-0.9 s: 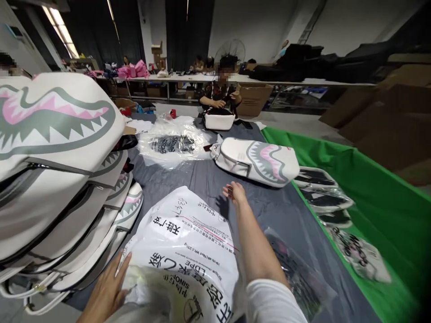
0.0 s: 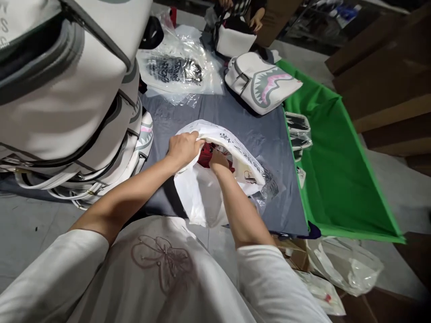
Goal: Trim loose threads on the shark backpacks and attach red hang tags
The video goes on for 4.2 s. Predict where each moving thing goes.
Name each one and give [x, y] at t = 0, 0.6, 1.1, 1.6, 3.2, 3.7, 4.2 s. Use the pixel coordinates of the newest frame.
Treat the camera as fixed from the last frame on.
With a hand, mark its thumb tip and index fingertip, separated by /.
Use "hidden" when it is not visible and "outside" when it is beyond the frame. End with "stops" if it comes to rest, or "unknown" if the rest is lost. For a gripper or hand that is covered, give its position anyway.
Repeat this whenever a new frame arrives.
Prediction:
white printed plastic sack: [215, 170] [216, 170] [199, 143] [223, 174] [219, 179] [173, 152] hidden
left hand: [202, 142]/[195, 141] [203, 155]/[198, 153] [209, 138]/[202, 141] [213, 152]/[221, 145] [208, 167]/[214, 144] [142, 213]/[155, 186] outside

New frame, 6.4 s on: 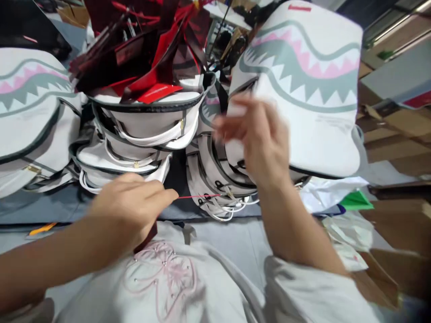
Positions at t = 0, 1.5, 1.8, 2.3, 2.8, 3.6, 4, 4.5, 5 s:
red hang tag with barcode: [145, 237] [177, 220] [185, 219] [197, 222] [189, 219] [194, 222] [194, 221] [194, 224] [194, 226]
left hand: [162, 203]/[173, 200] [197, 204]/[200, 208] [194, 206]/[195, 207] [191, 211]/[197, 208] [194, 209]/[197, 210] [197, 209]/[198, 213] [196, 210]/[198, 212] [197, 212]/[198, 211] [194, 213]/[196, 216]
right hand: [252, 106]/[229, 101] [202, 211]/[198, 209] [208, 211]/[204, 209] [209, 207]/[204, 205] [203, 213]/[196, 207] [201, 211]/[198, 213] stops

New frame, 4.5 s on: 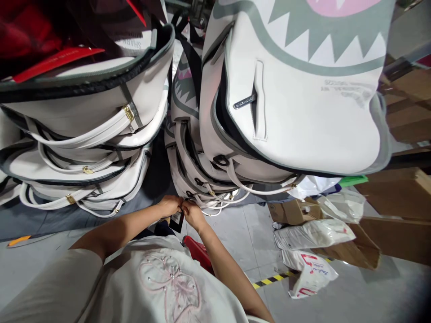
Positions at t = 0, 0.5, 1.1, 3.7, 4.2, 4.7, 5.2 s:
bundle of red hang tags: [64, 38] [64, 38] [64, 38] [64, 38] [78, 15] [60, 11] [39, 6]
red hang tag with barcode: [176, 221] [179, 221] [181, 213] [168, 205] [173, 211] [179, 218] [179, 218]
left hand: [180, 208]/[181, 206] [177, 209]/[179, 212] [180, 206]/[183, 205] [114, 199]/[138, 205] outside unknown
right hand: [184, 206]/[180, 210] [184, 206]/[181, 209] [185, 201]/[184, 205] [163, 191]/[164, 187] outside unknown

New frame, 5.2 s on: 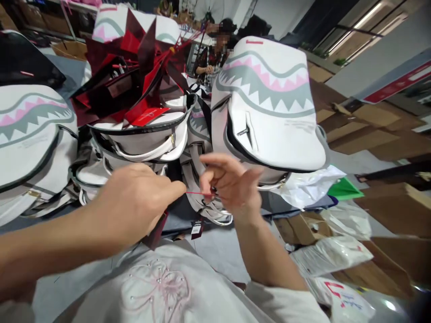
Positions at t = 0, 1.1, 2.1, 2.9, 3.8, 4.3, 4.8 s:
red hang tag with barcode: [156, 231] [177, 220] [187, 218] [187, 219] [198, 210] [203, 205] [200, 215]
left hand: [174, 197]/[177, 198] [192, 200]/[197, 200] [194, 205]/[197, 203] [199, 207]/[203, 209] [250, 203]/[248, 198] [202, 202]/[203, 199] [203, 206]/[205, 205]
right hand: [243, 160]/[200, 160] [210, 210]/[207, 204] [214, 206]/[210, 205] [206, 206]/[202, 209] [198, 208]/[200, 205] [211, 208]/[207, 207] [211, 205]/[205, 206]

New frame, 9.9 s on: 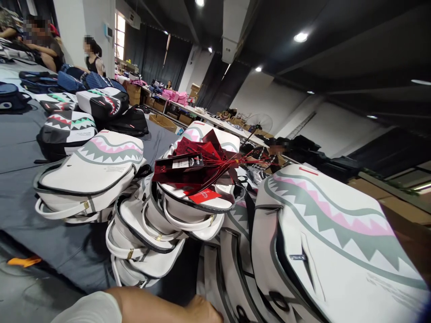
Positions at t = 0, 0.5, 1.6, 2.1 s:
left hand: outside [196, 191]/[205, 196] [216, 153]/[212, 154] unknown

